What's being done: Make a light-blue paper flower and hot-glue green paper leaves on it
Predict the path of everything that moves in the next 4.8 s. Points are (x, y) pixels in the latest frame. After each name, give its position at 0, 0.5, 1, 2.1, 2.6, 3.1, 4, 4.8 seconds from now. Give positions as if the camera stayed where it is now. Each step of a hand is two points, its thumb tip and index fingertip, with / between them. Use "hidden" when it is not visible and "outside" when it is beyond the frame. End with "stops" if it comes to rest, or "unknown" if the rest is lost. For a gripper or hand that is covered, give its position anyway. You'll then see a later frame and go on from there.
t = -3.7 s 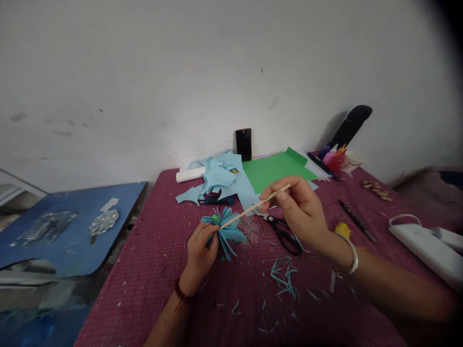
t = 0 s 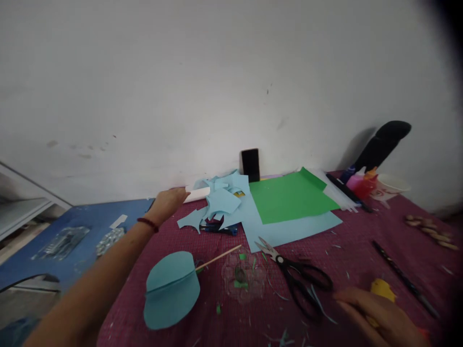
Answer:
large green paper sheet: (291, 197) (291, 197) (291, 197) (296, 188) (302, 222) outside outside outside
pile of light-blue paper scraps: (223, 200) (226, 194) (218, 185) (221, 204) stops
left hand: (189, 196)/(186, 198) (230, 210)/(230, 203) (207, 187)/(208, 178) (265, 199)/(272, 183) (350, 155)/(324, 157) (296, 304)/(276, 298) (274, 286)/(259, 279) (286, 279)/(279, 286)

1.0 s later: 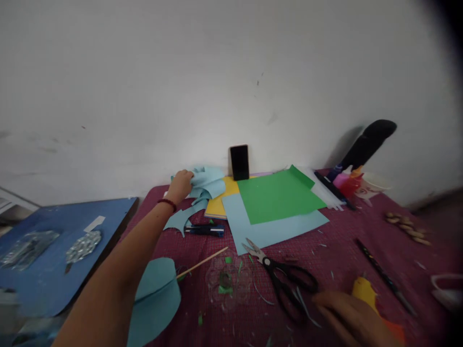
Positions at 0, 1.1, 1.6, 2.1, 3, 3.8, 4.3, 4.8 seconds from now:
large green paper sheet: (279, 195) (284, 187) (288, 228) outside outside outside hidden hidden
pile of light-blue paper scraps: (205, 183) (207, 204) stops
left hand: (192, 186)/(194, 176) (253, 199)/(260, 182) (349, 156)/(317, 157) (280, 329)/(259, 320) (258, 302)/(241, 293) (270, 296)/(263, 301) unknown

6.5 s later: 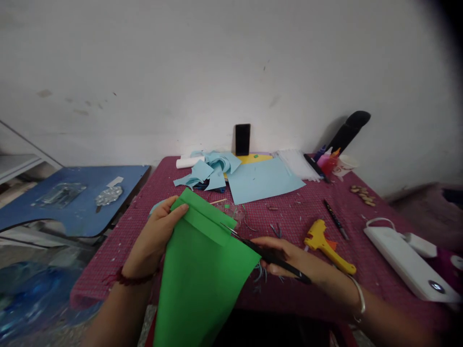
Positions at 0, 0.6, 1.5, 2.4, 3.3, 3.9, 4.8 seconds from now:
large green paper sheet: (204, 265) (207, 265) (212, 252) (219, 259) (218, 254) (220, 251) (224, 254)
black-handled scissors: (266, 254) (265, 255) (268, 254) (264, 249) (258, 247) (254, 252) (260, 245)
left hand: (194, 206)/(192, 205) (200, 205)/(197, 205) (210, 201)/(208, 201) (221, 205)/(219, 206) (223, 205)/(218, 207) (224, 210)/(218, 211) (229, 211)/(222, 210)
right hand: (264, 274)/(247, 246) (263, 274)/(245, 245) (266, 273)/(252, 245) (265, 268)/(250, 240) (260, 263)/(247, 240) (249, 267)/(244, 241) (256, 256)/(249, 237)

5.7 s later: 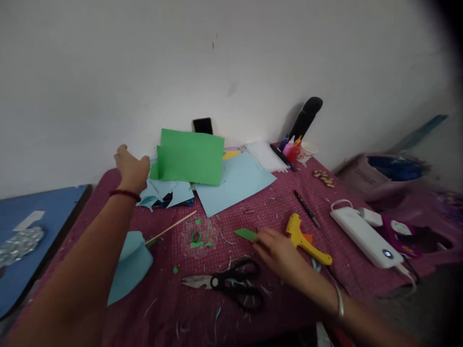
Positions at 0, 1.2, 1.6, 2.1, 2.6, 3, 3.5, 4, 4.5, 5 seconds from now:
small green paper strip: (246, 234) (206, 252) (207, 248) (212, 266) (216, 248) (218, 255) (218, 257) (215, 259) (213, 267) (214, 267)
right hand: (254, 247)/(252, 252) (216, 254)/(222, 255) (211, 263)/(221, 265) (215, 262)/(218, 258) (220, 248)/(226, 249) (215, 259)/(219, 254) (217, 260)/(219, 255) (220, 259)/(220, 255) (222, 269)/(222, 266) (225, 269)/(223, 267)

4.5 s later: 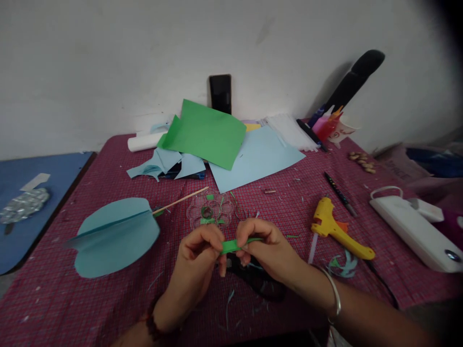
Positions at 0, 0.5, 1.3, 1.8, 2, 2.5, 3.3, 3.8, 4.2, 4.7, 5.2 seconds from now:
small green paper strip: (231, 246) (232, 246) (239, 237) (236, 241) (228, 229) (241, 238) (224, 238) (203, 224) (177, 217) (178, 217) (180, 220)
black-handled scissors: (246, 271) (246, 271) (246, 271) (246, 271) (246, 271) (246, 271) (246, 271) (244, 266) (257, 245) (238, 241) (235, 247)
left hand: (225, 246)/(220, 252) (221, 250)/(224, 259) (227, 236)/(219, 259) (229, 242)/(224, 261) (218, 237)/(222, 244) (219, 253)/(232, 249) (232, 238)/(228, 237) (212, 225)/(200, 225) (185, 217)/(178, 217) (195, 216)/(195, 221) (201, 218)/(198, 225)
right hand: (240, 249)/(241, 246) (244, 250)/(243, 247) (245, 222)/(243, 223) (243, 231)/(246, 241) (254, 213)/(255, 225) (239, 240)/(241, 239) (234, 237)/(237, 242) (267, 278)/(248, 262) (275, 265)/(252, 236) (243, 283)/(221, 230) (235, 273)/(219, 235)

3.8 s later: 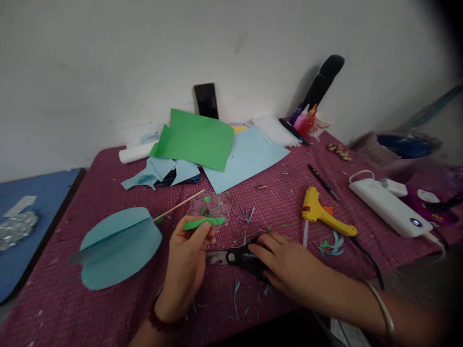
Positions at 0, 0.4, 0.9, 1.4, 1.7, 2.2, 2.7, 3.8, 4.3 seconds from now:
small green paper strip: (204, 223) (179, 219) (180, 219) (182, 222) (185, 223) (187, 224) (188, 223) (194, 221) (193, 218)
black-handled scissors: (246, 258) (255, 237) (237, 235) (236, 242) stops
left hand: (212, 223)/(201, 225) (187, 218)/(180, 219) (196, 216)/(196, 222) (202, 218)/(199, 225) (203, 220)/(197, 227) (203, 221)/(199, 230) (204, 220)/(201, 229) stops
right hand: (268, 266)/(249, 254) (272, 252)/(250, 229) (246, 271)/(221, 228) (238, 265)/(220, 233) (239, 271)/(220, 235) (238, 271)/(220, 235) (238, 268)/(222, 235) (244, 266)/(223, 234) (244, 265)/(224, 233)

